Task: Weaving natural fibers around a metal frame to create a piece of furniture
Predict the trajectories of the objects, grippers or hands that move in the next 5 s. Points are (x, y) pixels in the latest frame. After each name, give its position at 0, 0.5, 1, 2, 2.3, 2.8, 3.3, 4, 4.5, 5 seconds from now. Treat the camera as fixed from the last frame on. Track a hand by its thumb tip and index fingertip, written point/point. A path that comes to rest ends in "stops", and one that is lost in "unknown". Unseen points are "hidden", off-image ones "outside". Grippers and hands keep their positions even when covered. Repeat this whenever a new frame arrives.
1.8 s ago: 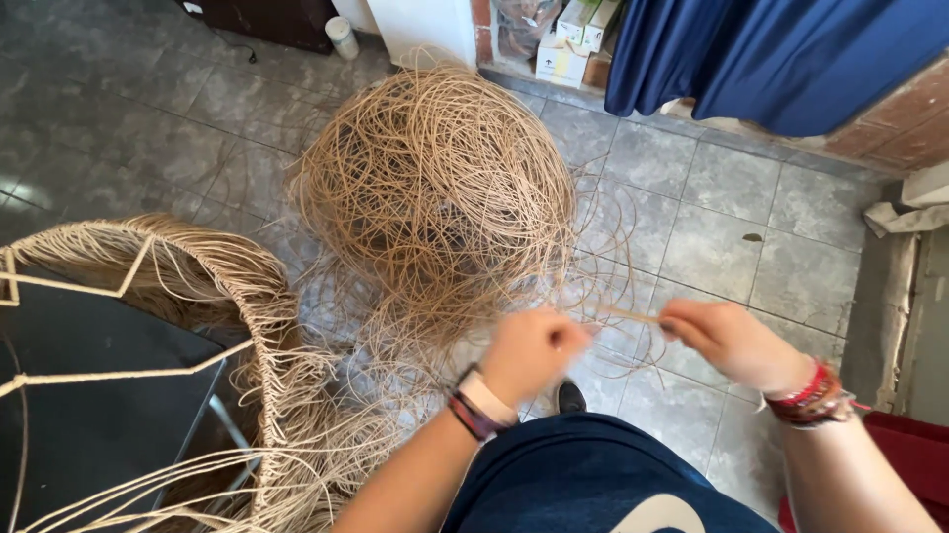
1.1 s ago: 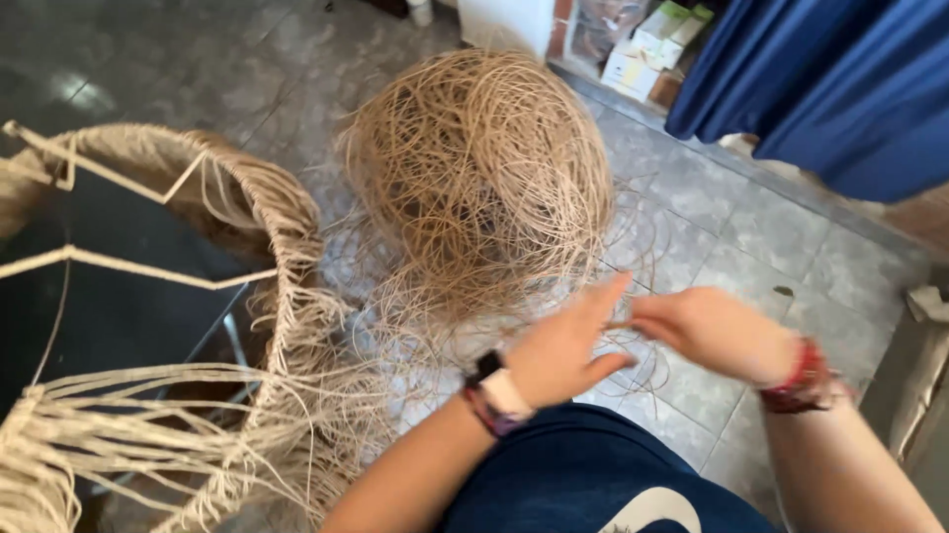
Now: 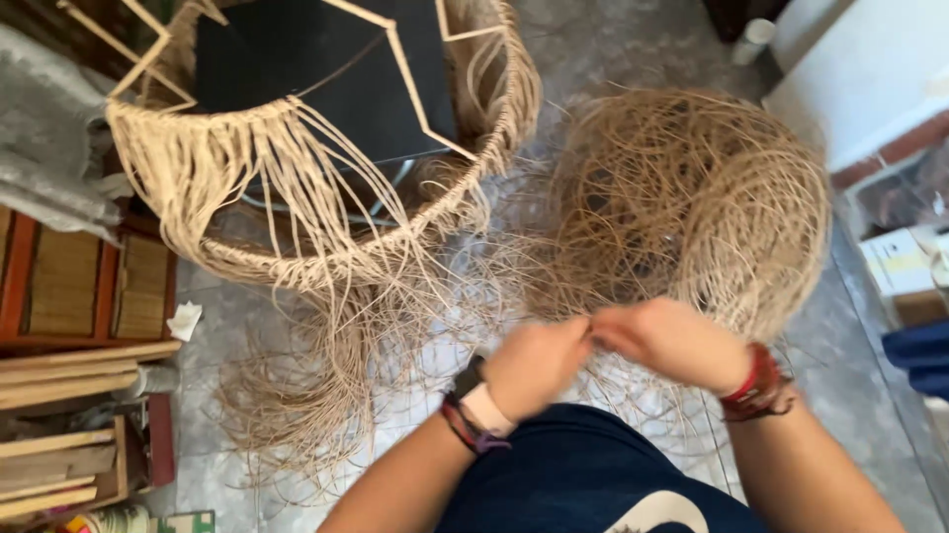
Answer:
long tan fiber strand: (592, 329) (462, 240) (391, 203) (371, 140) (371, 141) (382, 97) (356, 108) (385, 90) (370, 91) (376, 110)
left hand: (592, 344)/(582, 342) (440, 258)/(453, 252) (345, 247)/(360, 229) (327, 182)/(330, 181) (327, 179)/(330, 179) (304, 116)/(290, 102) (377, 124)/(355, 117) (372, 83)/(373, 87) (397, 107)/(394, 108) (407, 128)/(410, 128)
right hand: (596, 344)/(606, 347) (486, 242)/(486, 246) (423, 189)/(432, 197) (426, 97)/(428, 106) (430, 99)/(430, 106) (402, 49)/(393, 60) (355, 83)/(360, 85) (407, 110)/(406, 110) (394, 98)/(393, 107) (383, 103)/(383, 107)

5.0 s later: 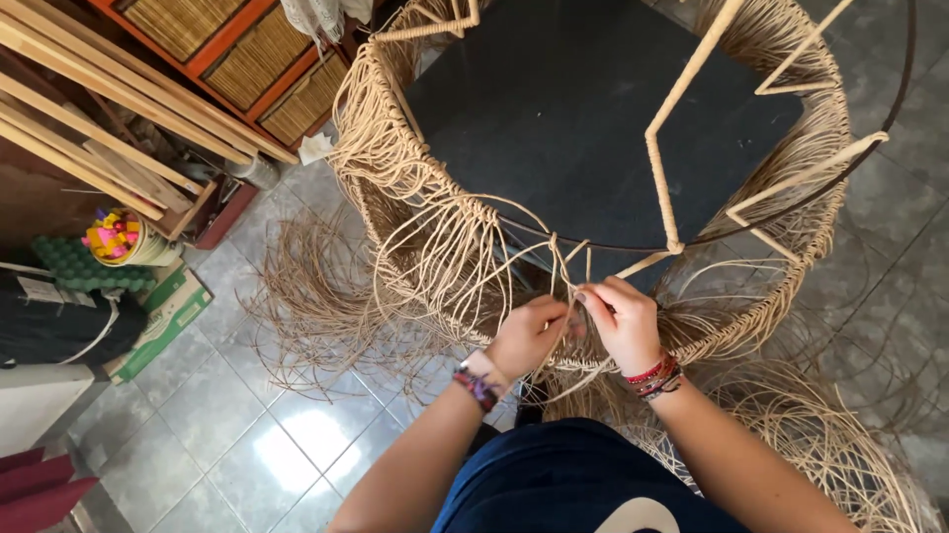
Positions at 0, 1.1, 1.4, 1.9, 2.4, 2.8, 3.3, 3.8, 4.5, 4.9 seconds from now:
long tan fiber strand: (568, 281) (558, 282) (555, 276) (547, 279) (550, 280) (545, 273) (546, 276) (550, 280) (561, 260) (565, 262)
left hand: (576, 323)/(579, 324) (566, 326)/(585, 331) (570, 311)/(567, 330) (555, 349)/(568, 359) (547, 390)/(532, 415) (551, 310)/(554, 313) (558, 344)/(566, 343) (562, 332)/(559, 338) (502, 150)/(508, 191) (499, 119)/(505, 153)
right hand: (579, 289)/(575, 291) (556, 289)/(549, 289) (561, 286)/(551, 290) (552, 287)/(540, 289) (553, 287)/(540, 288) (552, 289)/(541, 285) (552, 292)/(538, 286) (556, 292)/(543, 295) (580, 300)/(564, 297) (579, 321)/(562, 319)

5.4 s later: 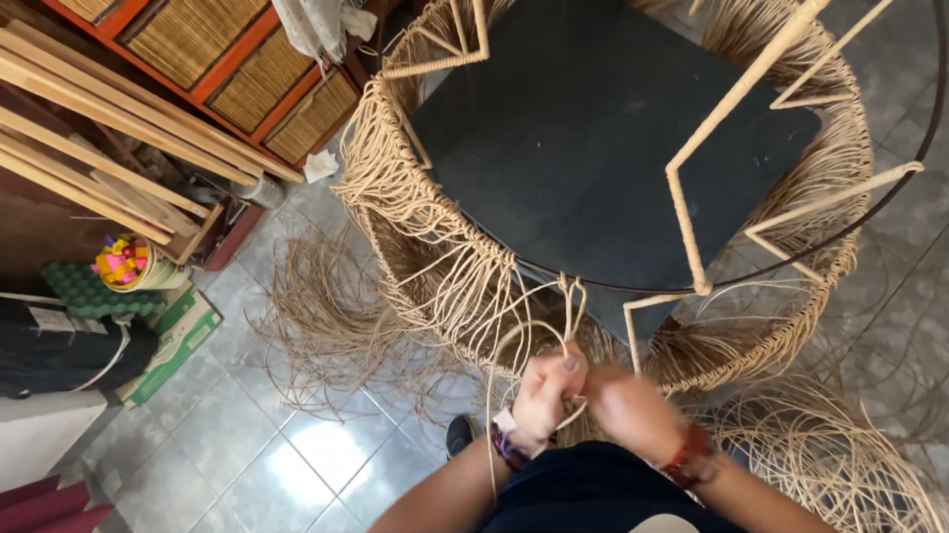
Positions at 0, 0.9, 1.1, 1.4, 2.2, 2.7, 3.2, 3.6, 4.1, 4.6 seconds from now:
long tan fiber strand: (571, 318) (454, 315) hidden hidden hidden hidden hidden hidden hidden hidden
left hand: (579, 363)/(566, 400) (407, 372)/(399, 356) (427, 416)/(431, 408) (538, 445)/(558, 448) outside outside outside outside outside outside
right hand: (589, 378)/(581, 379) (532, 274)/(531, 247) (557, 328)/(568, 284) (587, 497)/(611, 464) outside outside outside outside outside outside

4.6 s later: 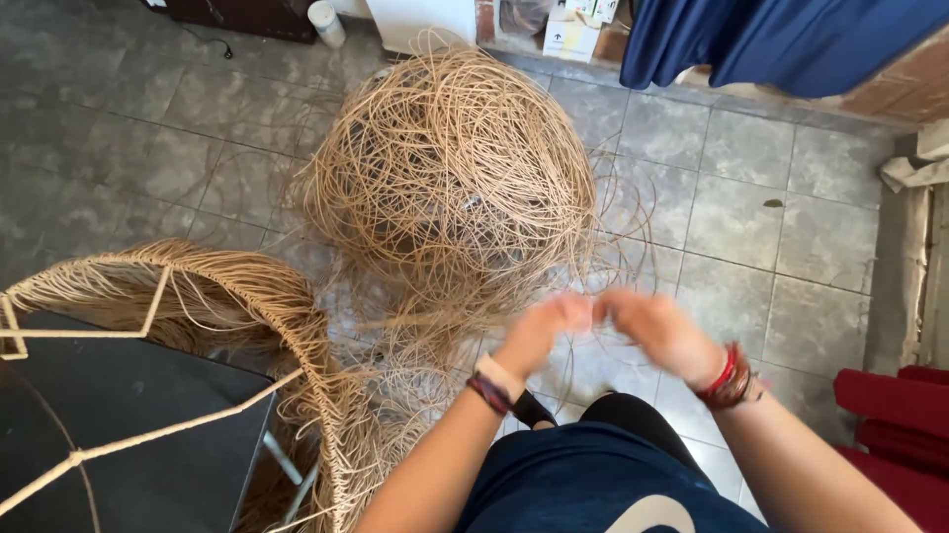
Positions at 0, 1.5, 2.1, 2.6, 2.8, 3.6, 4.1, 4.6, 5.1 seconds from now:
long tan fiber strand: (593, 314) (656, 315) (627, 288) (650, 240) (672, 269) (643, 283) (648, 301) (637, 311) (733, 356)
left hand: (560, 314)/(575, 311) (620, 330)/(642, 326) (634, 267)/(664, 265) (655, 262)/(676, 249) (649, 306)/(663, 315) (614, 248)/(640, 237) (630, 247)/(653, 267) (560, 217)/(581, 254) (745, 376)/(735, 307)
right hand: (620, 311)/(601, 318) (691, 320)/(663, 330) (653, 357)/(645, 365) (661, 340)/(649, 362) (681, 320)/(646, 301) (667, 304)/(659, 330) (671, 325)/(666, 343) (699, 323)/(684, 340) (725, 349)/(728, 356)

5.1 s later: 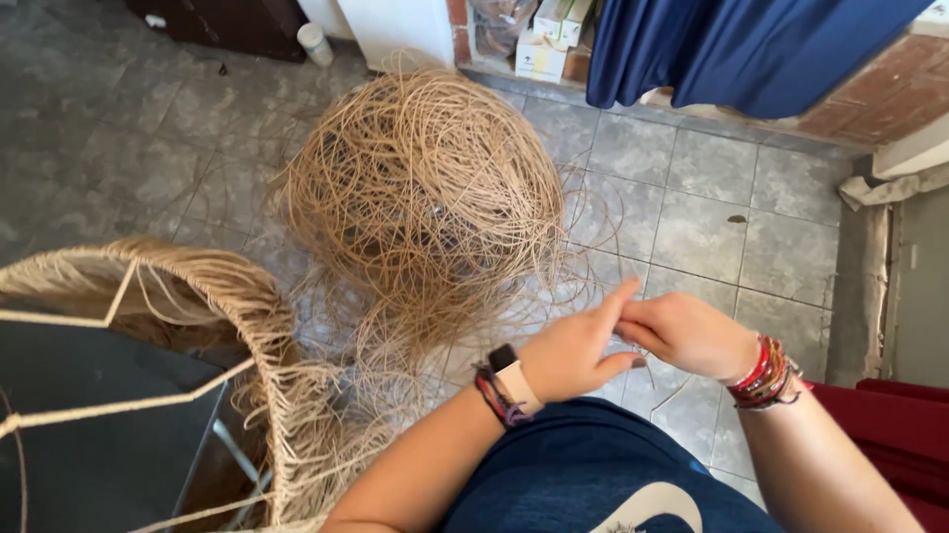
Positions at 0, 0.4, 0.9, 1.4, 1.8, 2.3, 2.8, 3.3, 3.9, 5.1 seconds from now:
long tan fiber strand: (630, 338) (586, 298) (471, 367) (334, 444) (227, 476) (169, 513) (157, 505) (159, 469) (70, 495) (87, 439)
left hand: (626, 349)/(620, 287) (505, 346)/(491, 309) (443, 445)/(415, 420) (335, 518)/(305, 489) outside outside outside (169, 500)/(185, 503) outside (79, 450)/(83, 446)
right hand: (622, 330)/(628, 338) (658, 286)/(673, 297) (515, 319)/(522, 313) (353, 395)/(363, 390) (249, 414)/(269, 404) (161, 468)/(175, 473) (130, 418)/(151, 431) (147, 430)/(169, 430) (39, 446)/(40, 468) (126, 420)/(138, 412)

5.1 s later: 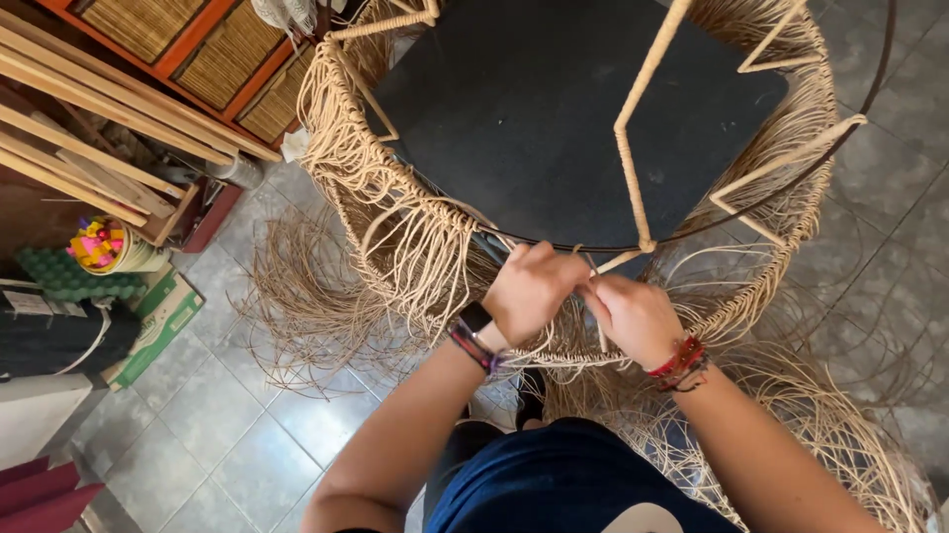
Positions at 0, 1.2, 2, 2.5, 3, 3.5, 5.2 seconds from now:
long tan fiber strand: (587, 266) (560, 281) (541, 281) (533, 285) (530, 290) (527, 289) (529, 282)
left hand: (579, 278)/(581, 279) (565, 331)/(554, 336) (559, 323)/(570, 325) (552, 376)/(555, 387) (545, 398)/(543, 412) (546, 364)/(544, 382) (505, 380)/(507, 369)
right hand: (591, 294)/(594, 301) (569, 289)/(563, 278) (553, 278)/(545, 275) (544, 277)/(538, 275) (540, 278)/(532, 276) (536, 275)/(527, 273) (535, 279)/(525, 280)

